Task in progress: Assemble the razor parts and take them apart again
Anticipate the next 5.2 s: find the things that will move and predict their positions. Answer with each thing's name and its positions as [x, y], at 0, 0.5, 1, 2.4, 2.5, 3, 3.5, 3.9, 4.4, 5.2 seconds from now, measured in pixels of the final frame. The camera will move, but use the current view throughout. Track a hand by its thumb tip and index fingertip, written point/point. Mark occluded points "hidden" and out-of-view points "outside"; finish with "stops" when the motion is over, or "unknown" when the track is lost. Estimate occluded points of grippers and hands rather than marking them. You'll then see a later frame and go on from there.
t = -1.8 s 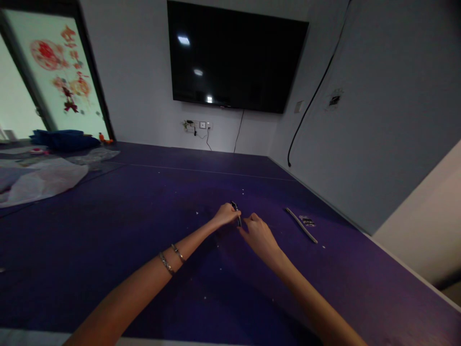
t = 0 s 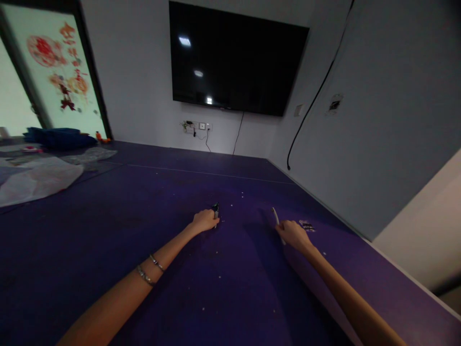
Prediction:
white toothbrush: [279, 226] [230, 220] stops
pack of razor blade cartridges: [307, 226] [307, 226] [307, 226] [305, 225] [302, 222] [254, 213] [242, 214] stops
left hand: [219, 219]/[213, 224] [219, 218]/[214, 222] [213, 210]/[212, 218] [211, 207]/[208, 217] [212, 207]/[209, 217] [212, 208]/[209, 218] [212, 208]/[209, 219] [212, 208]/[210, 219] [212, 208]/[210, 218] [195, 208]/[194, 204]
right hand: [277, 225]/[281, 233] [229, 220]/[232, 222] [233, 217]/[238, 221] [313, 229]/[301, 223] [309, 227]/[298, 222] [260, 218]/[250, 209] [247, 220]/[237, 211] [245, 220]/[236, 211] [252, 215]/[249, 208] [268, 218]/[265, 214]

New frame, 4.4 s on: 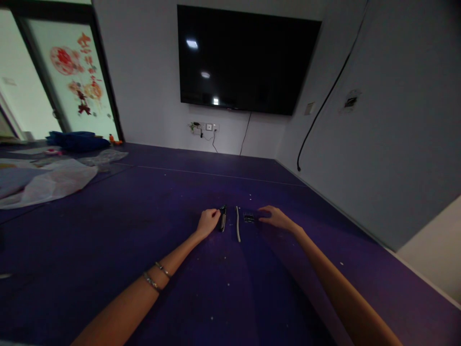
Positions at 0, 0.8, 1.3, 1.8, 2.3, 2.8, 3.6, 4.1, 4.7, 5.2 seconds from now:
black and silver razor handle: [223, 220] [223, 220] [223, 220] [223, 219] [224, 221] [214, 210] [206, 216] [206, 214] [223, 203] [227, 207]
small black razor head: [223, 209] [223, 209] [223, 209] [224, 208] [221, 204] [217, 200] [213, 208] [212, 207] hidden hidden
left hand: [220, 211]/[218, 221] [202, 210]/[202, 205] [202, 210]/[202, 205] [222, 210]/[218, 212] [226, 213]/[225, 213] [217, 202]/[217, 207] [211, 206]/[211, 211] [212, 204]/[212, 209] [227, 200]/[229, 198] [232, 205]/[230, 202]
right hand: [260, 219]/[257, 211] [278, 222]/[274, 217] stops

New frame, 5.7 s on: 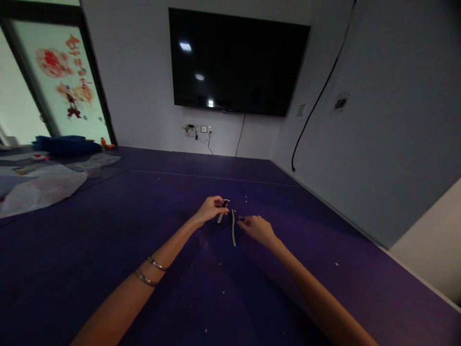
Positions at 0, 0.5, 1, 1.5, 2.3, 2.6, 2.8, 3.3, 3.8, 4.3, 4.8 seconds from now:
white toothbrush: [233, 228] [241, 220] [261, 200] [254, 204] [255, 202] stops
right hand: [241, 221]/[246, 228] [241, 219]/[244, 228] [268, 204]/[260, 201] [262, 206]/[255, 202] stops

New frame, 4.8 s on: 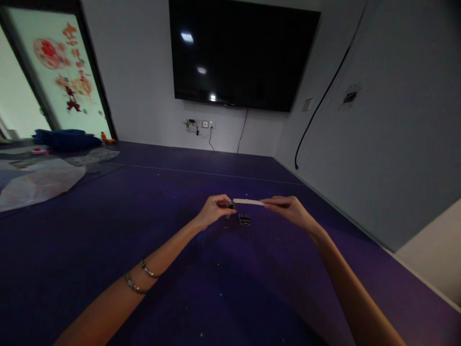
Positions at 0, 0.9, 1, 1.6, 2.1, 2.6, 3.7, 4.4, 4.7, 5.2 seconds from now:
white toothbrush: [260, 203] [261, 199] [263, 195] [256, 199] [242, 223] [246, 220] [242, 225] [241, 225] [243, 221] [245, 227]
left hand: [237, 213]/[232, 208] [237, 212]/[232, 208] [236, 209]/[232, 206] [225, 197]/[231, 200] [229, 201]/[229, 201] [230, 203]/[231, 203] [234, 205]/[232, 204] stops
right hand: [266, 206]/[260, 202] [268, 202]/[262, 198] [269, 200]/[263, 196] [255, 206]/[254, 203] [245, 230]/[243, 215] [245, 229]/[245, 213] [241, 234]/[243, 217] stops

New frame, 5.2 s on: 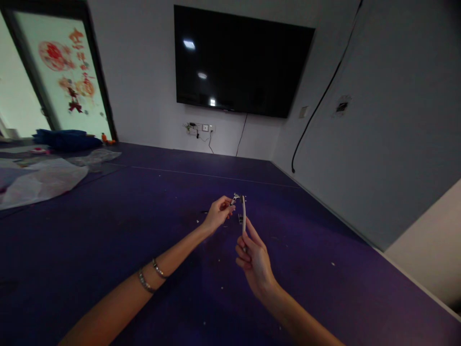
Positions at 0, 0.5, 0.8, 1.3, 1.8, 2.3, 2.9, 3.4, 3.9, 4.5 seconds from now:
white toothbrush: [244, 224] [245, 225] [267, 204] [257, 206] [257, 210] [257, 210] [253, 211] [255, 213] [257, 199] [252, 206]
left hand: [237, 207]/[234, 206] [234, 204]/[234, 203] [233, 202]/[236, 201] [233, 202]/[235, 210] [235, 204]/[235, 212] [235, 205]/[236, 213] [236, 207]/[236, 217] [234, 203]/[235, 214] [235, 207]/[235, 211] [234, 209]/[237, 207]
right hand: [244, 231]/[245, 216] [246, 234]/[245, 219] [269, 203]/[260, 212] [262, 202]/[262, 217] [259, 206]/[259, 221] [260, 206]/[259, 221] [258, 208]/[256, 222] [258, 209]/[257, 224] [261, 200]/[257, 209] [257, 211]/[248, 204]

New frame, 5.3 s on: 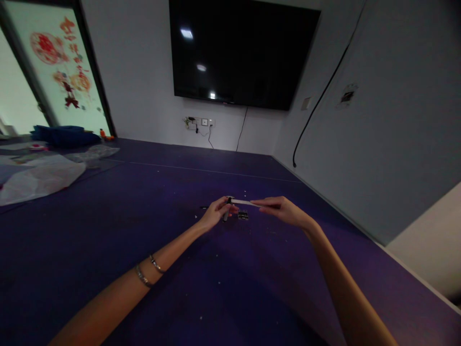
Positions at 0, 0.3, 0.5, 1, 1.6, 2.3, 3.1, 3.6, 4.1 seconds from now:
white toothbrush: [252, 203] [250, 201] [251, 209] [259, 196] [239, 221] [235, 227] [239, 228] [239, 224] [245, 193]
right hand: [261, 207]/[251, 200] [259, 207]/[249, 199] [258, 211]/[248, 204] [257, 192]/[253, 196] [236, 215]/[237, 222] [235, 220]/[235, 226] [238, 220]/[241, 228] [238, 221]/[239, 226] [243, 193]/[244, 200]

